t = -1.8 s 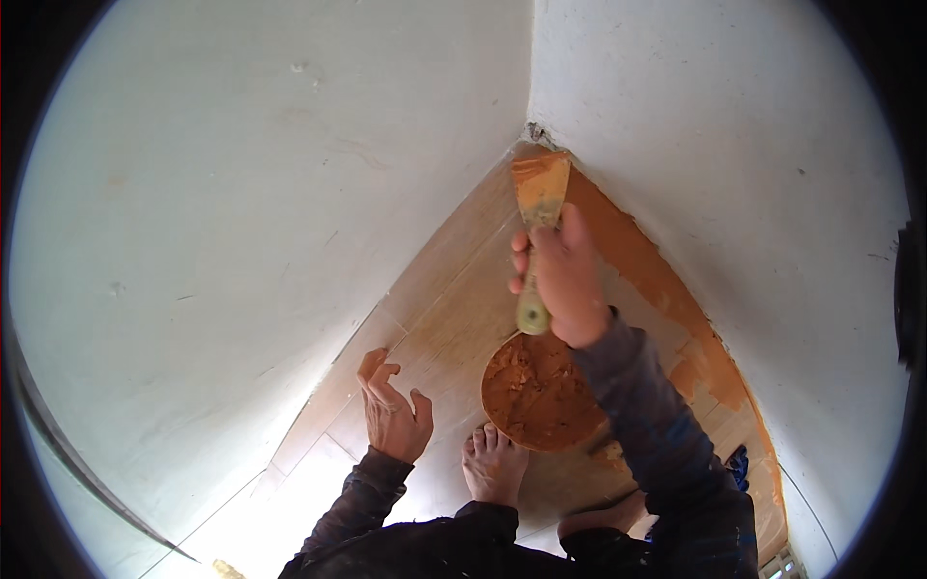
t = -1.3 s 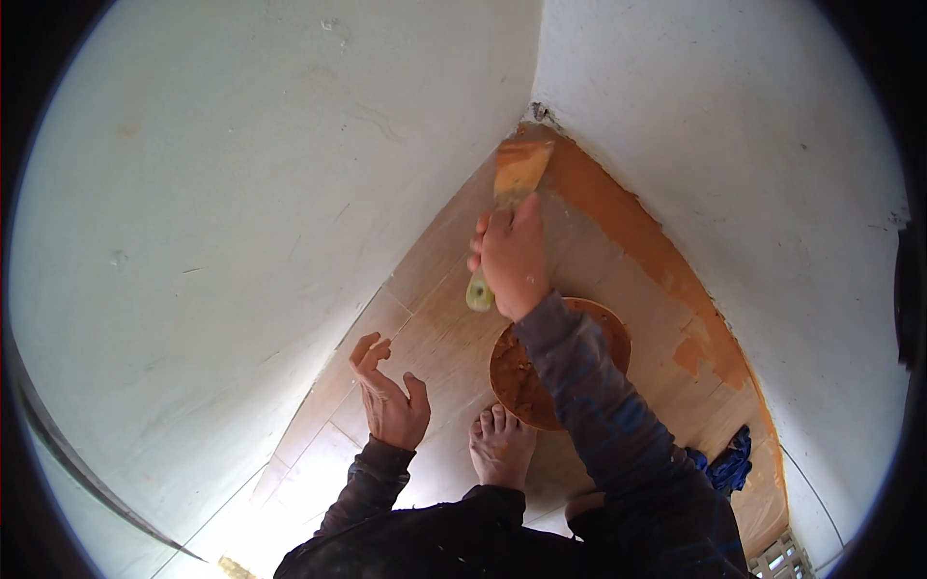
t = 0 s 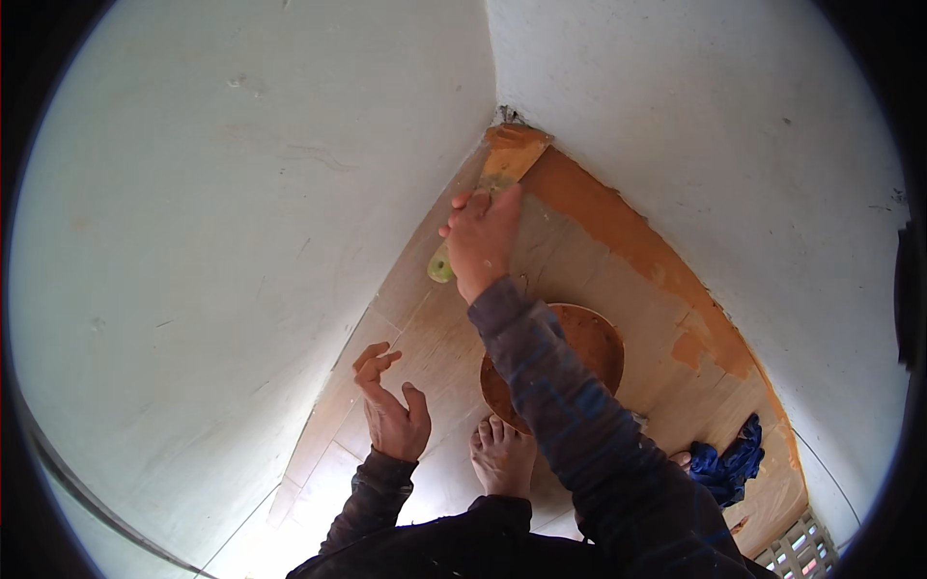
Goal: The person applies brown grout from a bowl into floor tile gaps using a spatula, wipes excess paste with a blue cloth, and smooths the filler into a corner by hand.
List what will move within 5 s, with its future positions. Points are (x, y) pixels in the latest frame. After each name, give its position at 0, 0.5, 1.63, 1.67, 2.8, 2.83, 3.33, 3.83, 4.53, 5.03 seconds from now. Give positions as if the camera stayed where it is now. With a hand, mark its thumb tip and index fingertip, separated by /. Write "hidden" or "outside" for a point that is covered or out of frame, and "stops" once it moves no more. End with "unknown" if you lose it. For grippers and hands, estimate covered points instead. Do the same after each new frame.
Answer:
putty knife with pale green handle: (490, 191) (485, 194) (498, 330) (498, 338) (492, 191) (495, 191) (501, 194) (499, 190) (481, 205) (483, 186)
left hand: (403, 390)/(386, 360) (402, 386)/(390, 351) (379, 387)/(361, 358) (374, 388)/(354, 360) (407, 359)/(388, 330) stops
right hand: (472, 193)/(477, 198) (462, 192)/(468, 203) (477, 332)/(481, 311) (477, 349)/(482, 326) (474, 191)/(479, 194) (472, 191)/(478, 193) (477, 194)/(487, 195) (474, 192)/(485, 194) (456, 207)/(469, 211) (462, 182)/(472, 187)

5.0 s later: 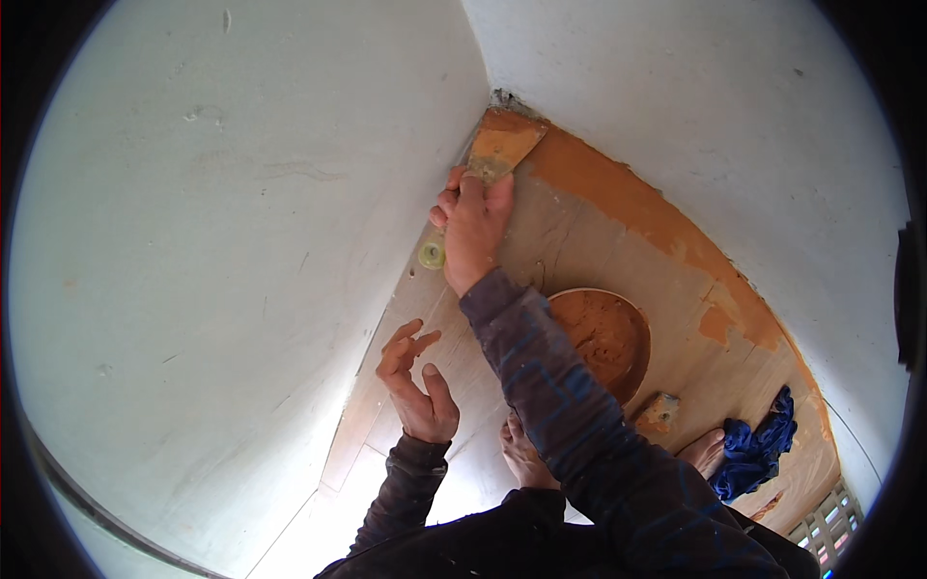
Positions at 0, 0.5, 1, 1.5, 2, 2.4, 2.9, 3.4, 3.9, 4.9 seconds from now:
putty knife with pale green handle: (482, 177) (496, 241) (469, 281) stops
left hand: (426, 365)/(406, 335) (420, 371)/(399, 346) (392, 399)/(369, 376) (398, 395)/(374, 372) (404, 393)/(382, 369) (411, 390)/(390, 368) (413, 391)/(393, 369) unknown
right hand: (461, 174)/(473, 178) (476, 251)/(472, 251) (474, 330)/(479, 272) (481, 173)/(488, 147) (479, 187)/(480, 167) (490, 190)/(489, 166) (487, 194)/(483, 169) (499, 177)/(489, 159) (498, 176)/(491, 162) (474, 249)/(470, 232)

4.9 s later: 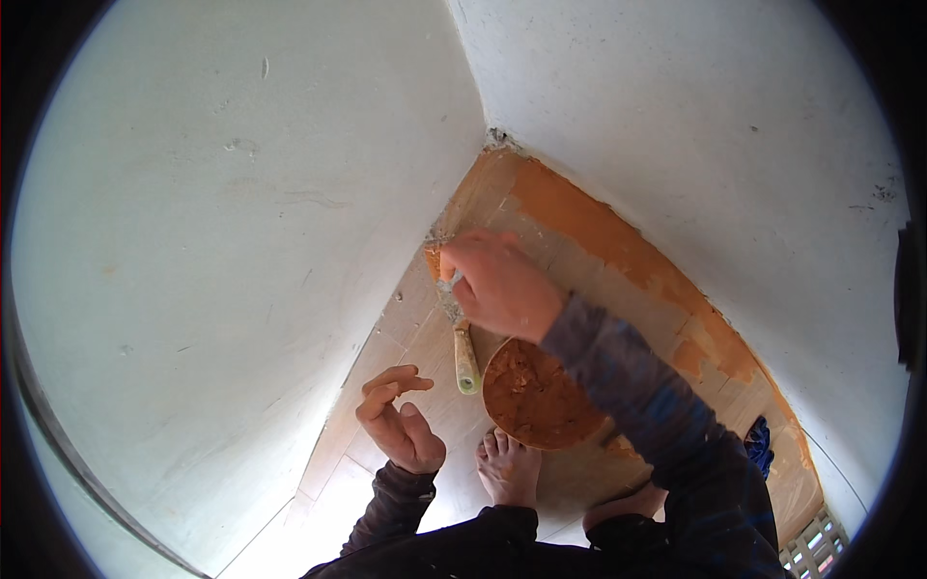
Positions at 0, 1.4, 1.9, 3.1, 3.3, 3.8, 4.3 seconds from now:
putty knife with pale green handle: (455, 314) (430, 318) (629, 404) stops
blue cloth: (758, 446) (758, 446) (758, 446) (758, 446) (758, 446) (717, 483) (514, 529)
left hand: (405, 404)/(391, 386) (346, 458)/(329, 443) (335, 459)/(323, 442) (350, 457)/(330, 436) (372, 443)/(356, 419) (558, 452)/(575, 431) (545, 398)/(554, 370)
right hand: (465, 275)/(462, 258) (426, 310)/(432, 301) (433, 363)/(464, 323) (512, 403)/(523, 366) (574, 446)/(582, 423) (711, 504)/(728, 485) (536, 556)/(540, 525)

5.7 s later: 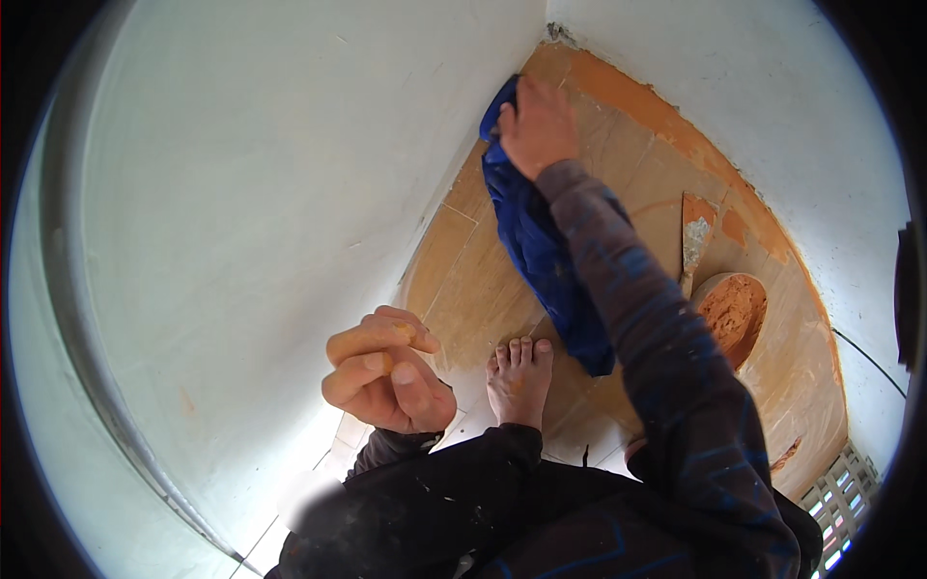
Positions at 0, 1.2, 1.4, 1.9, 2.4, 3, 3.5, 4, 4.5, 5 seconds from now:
blue cloth: (536, 239) (530, 229) (540, 217) (560, 304) (567, 310) (567, 305) (554, 298) (553, 280) (557, 293) (561, 308)
left hand: (396, 370)/(365, 359) (446, 277)/(430, 247) (454, 281)/(439, 249) (540, 92)/(529, 67) (546, 69)/(532, 49) (556, 81)/(545, 56) (535, 65)/(527, 46) (532, 62)/(516, 47) (609, 73)/(596, 56) (541, 65)/(528, 51)
right hand: (503, 116)/(511, 98) (491, 125)/(486, 101) (514, 74)/(520, 50) (445, 279)/(449, 261) (442, 279)/(437, 260) (451, 268)/(441, 251) (428, 284)/(422, 264) (466, 320)/(485, 261) (688, 413)/(696, 413) (628, 340)/(648, 329)

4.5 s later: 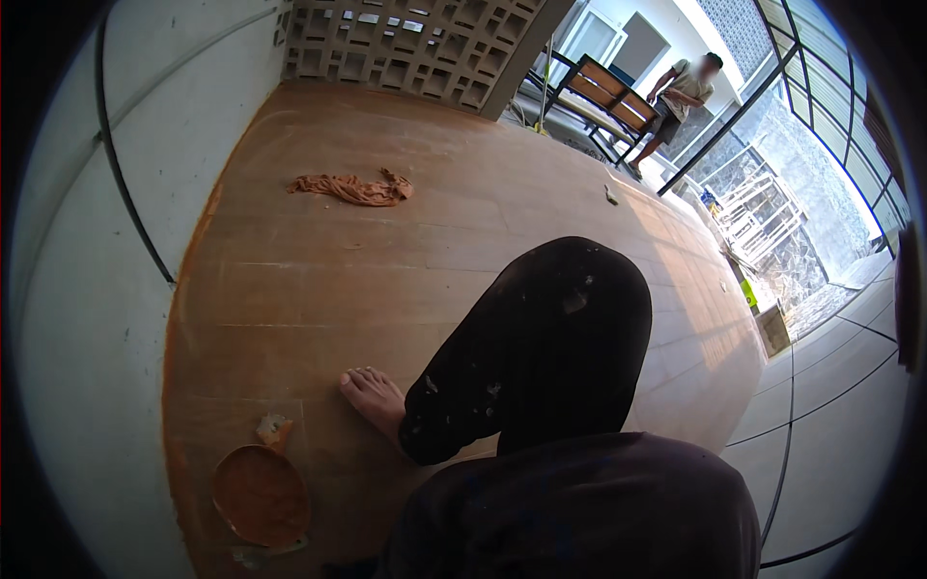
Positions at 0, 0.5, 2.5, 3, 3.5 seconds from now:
right hand: (350, 394)/(344, 379) (344, 515)/(323, 507) outside unknown

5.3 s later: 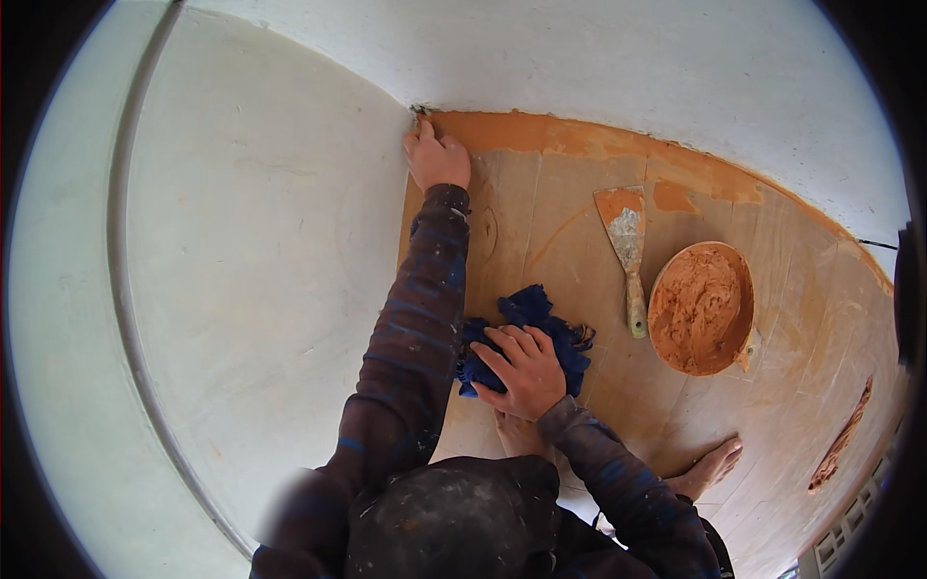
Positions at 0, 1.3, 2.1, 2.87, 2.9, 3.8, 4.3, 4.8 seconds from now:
blue cloth: hidden (507, 349) (540, 331) (538, 331) (524, 330) (517, 347) (524, 344) (513, 346)
left hand: (447, 137)/(427, 121) (436, 144)/(410, 118) (435, 113)/(410, 93) (483, 118)/(459, 91) (470, 124)/(445, 99) (458, 127)/(423, 118) (461, 132)/(431, 118) (454, 142)/(421, 123)

